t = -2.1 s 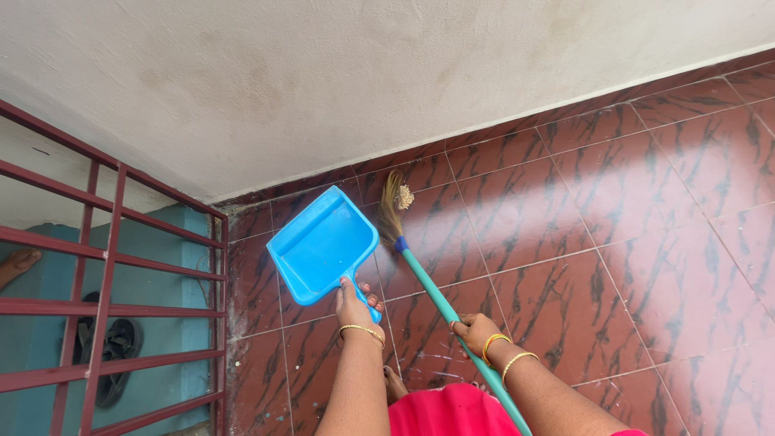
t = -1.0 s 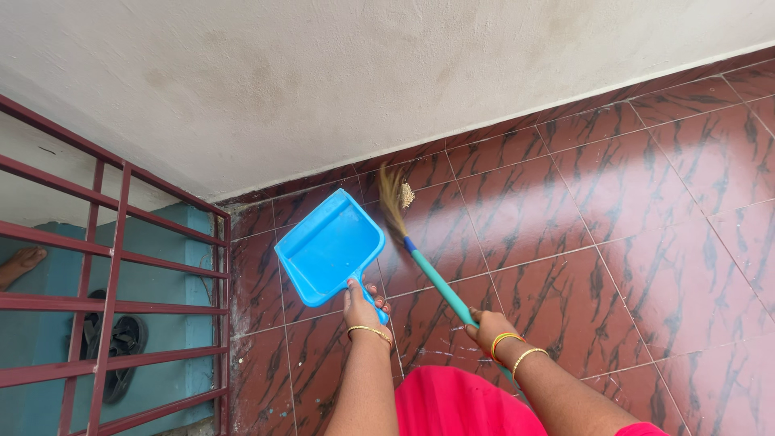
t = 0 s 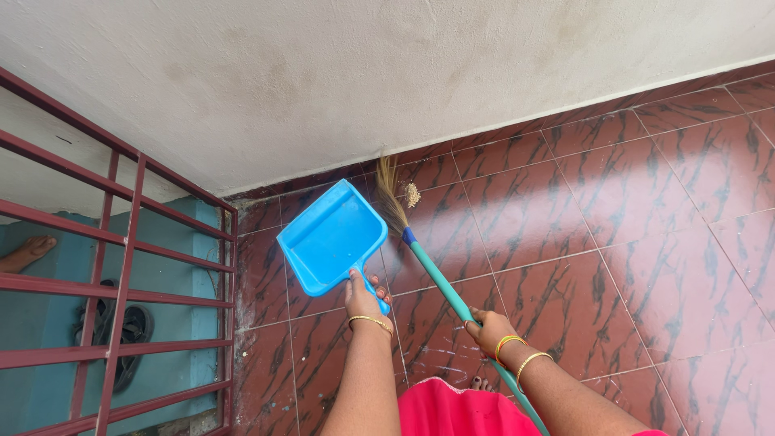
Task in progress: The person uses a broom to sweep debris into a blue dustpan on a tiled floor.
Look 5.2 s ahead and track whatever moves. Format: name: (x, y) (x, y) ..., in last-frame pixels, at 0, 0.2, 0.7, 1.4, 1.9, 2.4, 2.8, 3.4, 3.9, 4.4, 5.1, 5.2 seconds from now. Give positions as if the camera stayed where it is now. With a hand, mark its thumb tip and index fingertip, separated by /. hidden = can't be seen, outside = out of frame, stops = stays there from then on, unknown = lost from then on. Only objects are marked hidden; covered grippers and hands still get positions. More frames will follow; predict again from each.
blue plastic dustpan: (332, 237) (328, 237) (290, 256) (293, 256) (333, 223) (331, 228) (315, 241) (312, 232) (289, 246) (233, 255) (222, 264) (228, 258)
grass broom with teal handle: (409, 236) (393, 240) (362, 323) (371, 232) (411, 232) (398, 235) (366, 256) (368, 247) (345, 260) (319, 303) (291, 259) (306, 244)
left hand: (351, 271)/(365, 265) (347, 270)/(361, 264) (311, 285)/(325, 278) (313, 286)/(327, 280) (351, 255)/(364, 251) (350, 261)/(363, 255) (338, 270)/(353, 263) (336, 258)/(351, 258) (316, 269)/(331, 267) (259, 279)/(275, 275) (245, 288)/(259, 284) (250, 284)/(264, 279)
right hand: (467, 324)/(472, 308) (460, 324)/(461, 308) (403, 353)/(402, 342) (419, 289)/(422, 293) (465, 308)/(464, 301) (462, 316)/(461, 306) (448, 326)/(445, 309) (454, 309)/(457, 302) (434, 313)/(439, 309) (376, 332)/(383, 331) (354, 305)/(361, 308) (363, 298)/(370, 304)

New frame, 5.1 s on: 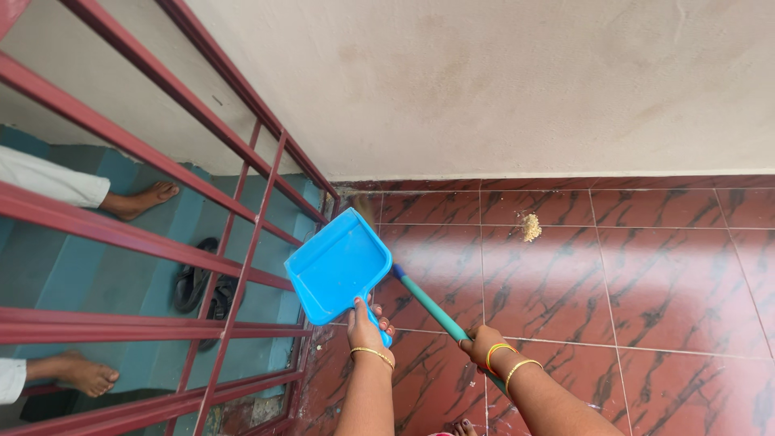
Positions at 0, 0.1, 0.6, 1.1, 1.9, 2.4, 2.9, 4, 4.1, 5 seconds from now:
blue plastic dustpan: (339, 265) (346, 261) (425, 251) (455, 263) (518, 269) (507, 278) (502, 280) (542, 273) (550, 271) (564, 265)
grass broom with teal handle: (398, 271) (417, 259) (503, 273) (489, 292) (529, 313) (558, 305) (531, 304) (642, 256) (646, 254) (671, 269)
left hand: (357, 298)/(369, 295) (364, 295)/(376, 292) (441, 291)/(451, 287) (472, 305)/(480, 302) (534, 315)/(544, 312) (521, 324)/(529, 320) (516, 328)/(525, 323) (559, 318)/(566, 315) (566, 317)/(571, 315) (583, 309)/(590, 311)
right hand: (460, 344)/(464, 347) (470, 338)/(474, 345) (557, 389)/(549, 381) (544, 379)/(539, 378) (595, 431)/(585, 412) (617, 428)/(613, 412) (585, 427)/(580, 413) (748, 379)/(734, 347) (761, 361)/(738, 339) outside/(771, 349)

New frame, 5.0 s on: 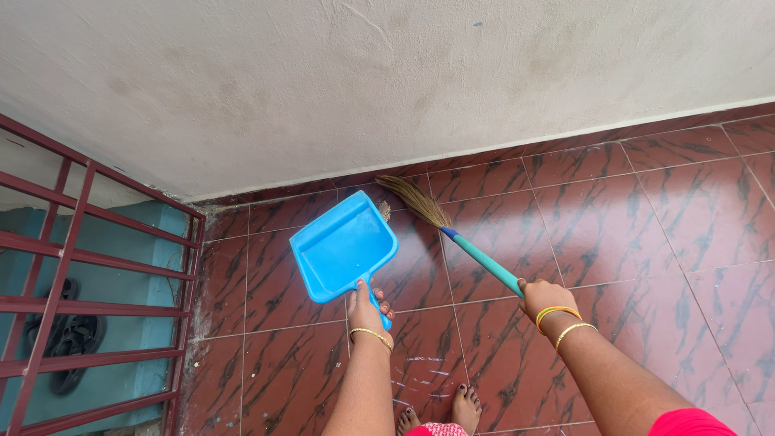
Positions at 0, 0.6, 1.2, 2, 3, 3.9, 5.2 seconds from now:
blue plastic dustpan: (344, 246) (345, 241) (336, 249) (327, 244) (340, 227) (318, 220) (358, 199)
grass broom with teal handle: (449, 233) (438, 233) (376, 284) (381, 257) (380, 258) (366, 234) (408, 215)
left hand: (360, 280)/(372, 280) (362, 275)/(373, 274) (353, 283)/(365, 281) (345, 277)/(358, 273) (360, 256)/(371, 249) (341, 250)/(354, 248) (376, 230)/(389, 233)
right hand: (526, 302)/(521, 283) (532, 309)/(524, 287) (458, 351)/(456, 337) (456, 343)/(463, 330) (408, 297)/(405, 302) (393, 264)/(394, 264) (473, 245)/(479, 249)

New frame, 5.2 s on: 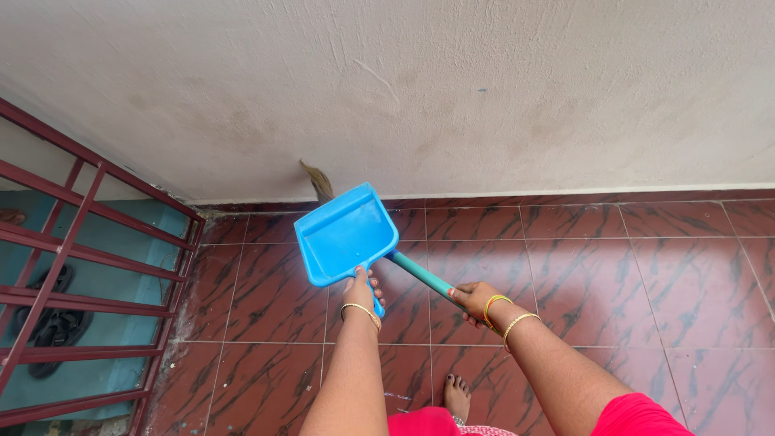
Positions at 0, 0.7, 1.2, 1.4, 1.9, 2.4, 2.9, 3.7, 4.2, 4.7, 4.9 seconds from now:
blue plastic dustpan: (346, 235) (335, 232) (335, 244) (342, 247) (351, 262) (364, 260) (367, 267) (357, 288) (359, 272) (375, 288) (379, 289)
grass broom with teal handle: (394, 254) (383, 255) (384, 266) (394, 261) (410, 253) (427, 253) (441, 250) (446, 268) (452, 258) stops
left hand: (359, 267)/(371, 272) (343, 266)/(360, 271) (348, 277)/(356, 283) (351, 281)/(361, 286) (361, 297)/(369, 301) (370, 296)/(379, 300) (372, 298)/(381, 304) (360, 321)/(370, 334) (361, 303)/(371, 317) (374, 314)/(378, 329) (377, 312)/(381, 325)
right hand: (451, 295)/(457, 298) (434, 299)/(439, 309) (418, 289)/(426, 298) (418, 280)/(426, 281) (452, 281)/(462, 272) (462, 281)/(469, 270) (477, 276)/(478, 262) (481, 305)/(482, 287) (490, 289)/(488, 272) (482, 282)/(480, 270) (479, 277)/(477, 265)

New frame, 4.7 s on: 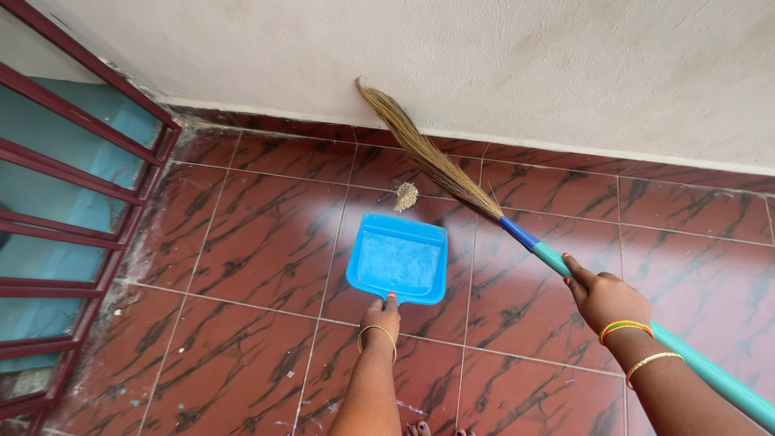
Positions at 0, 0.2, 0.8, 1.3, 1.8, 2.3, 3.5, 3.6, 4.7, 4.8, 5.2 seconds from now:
blue plastic dustpan: (397, 258) (401, 259) (401, 244) (400, 243) (397, 238) (398, 237) (387, 242) (388, 240) (377, 250) (382, 250) (378, 236)
grass broom with teal handle: (518, 234) (514, 231) (503, 207) (507, 205) (510, 223) (525, 231) (527, 239) (537, 231) (508, 247) (522, 245) (517, 210)
pile of beige crumbs: (406, 195) (406, 195) (406, 195) (406, 195) (408, 201) (402, 220) (387, 224) (391, 222) (382, 228) (386, 229) (374, 218)
left hand: (392, 293)/(394, 314) (395, 290)/(398, 308) (395, 268)/(398, 284) (393, 264)/(394, 280) (391, 257)/(393, 272) (392, 256)/(394, 270) (381, 260)/(382, 271) (381, 260)/(382, 271) (370, 265)/(370, 278) (377, 260)/(379, 274) (370, 265)/(374, 272)
right hand: (569, 279)/(564, 259) (560, 270)/(557, 251) (548, 233)/(546, 217) (554, 228)/(551, 216) (563, 240)/(559, 229) (590, 249)/(587, 239) (596, 256)/(589, 244) (600, 253)/(589, 236) (573, 261)/(569, 252) (589, 262)/(580, 249) (578, 249)/(571, 234)

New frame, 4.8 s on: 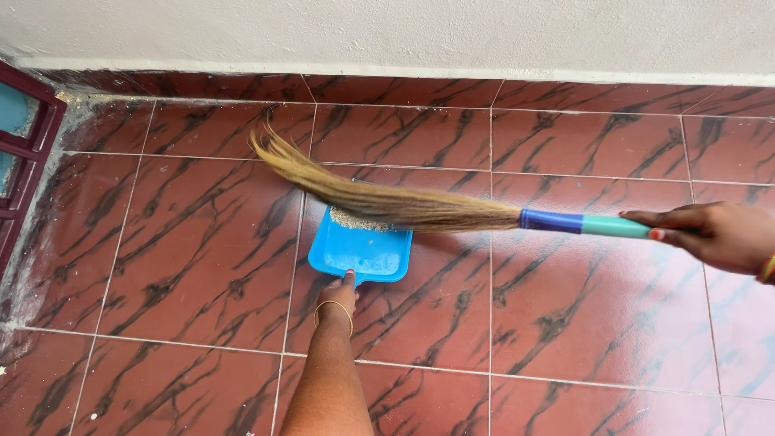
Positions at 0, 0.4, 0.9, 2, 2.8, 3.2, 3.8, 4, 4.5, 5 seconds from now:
blue plastic dustpan: (361, 246) (355, 227) (357, 200) (321, 162) (315, 176) (323, 175) (334, 156) (337, 165) (350, 185) (359, 218)
grass broom with teal handle: (551, 222) (545, 174) (547, 158) (543, 135) (500, 158) (485, 132) (504, 118) (504, 119) (509, 127) (487, 145)
pile of beige crumbs: (357, 220) (349, 205) (351, 177) (328, 144) (324, 152) (333, 148) (345, 135) (345, 141) (356, 172) (377, 232)
left hand: (355, 261)/(360, 279) (347, 268)/(354, 276) (346, 260)/(360, 276) (309, 252)/(334, 271) (307, 269)/(331, 286) (310, 272)/(335, 293) (313, 261)/(334, 287) (314, 268)/(337, 297) (339, 284)/(358, 305) (352, 287)/(366, 300)
right hand: (655, 239)/(637, 221) (644, 223)/(627, 201) (667, 214)/(647, 186) (685, 204)/(662, 191) (636, 244)/(610, 211) (609, 211)/(591, 182) (627, 198)/(605, 171) (629, 202)/(608, 173) (617, 204)/(602, 177) (574, 212)/(569, 185)

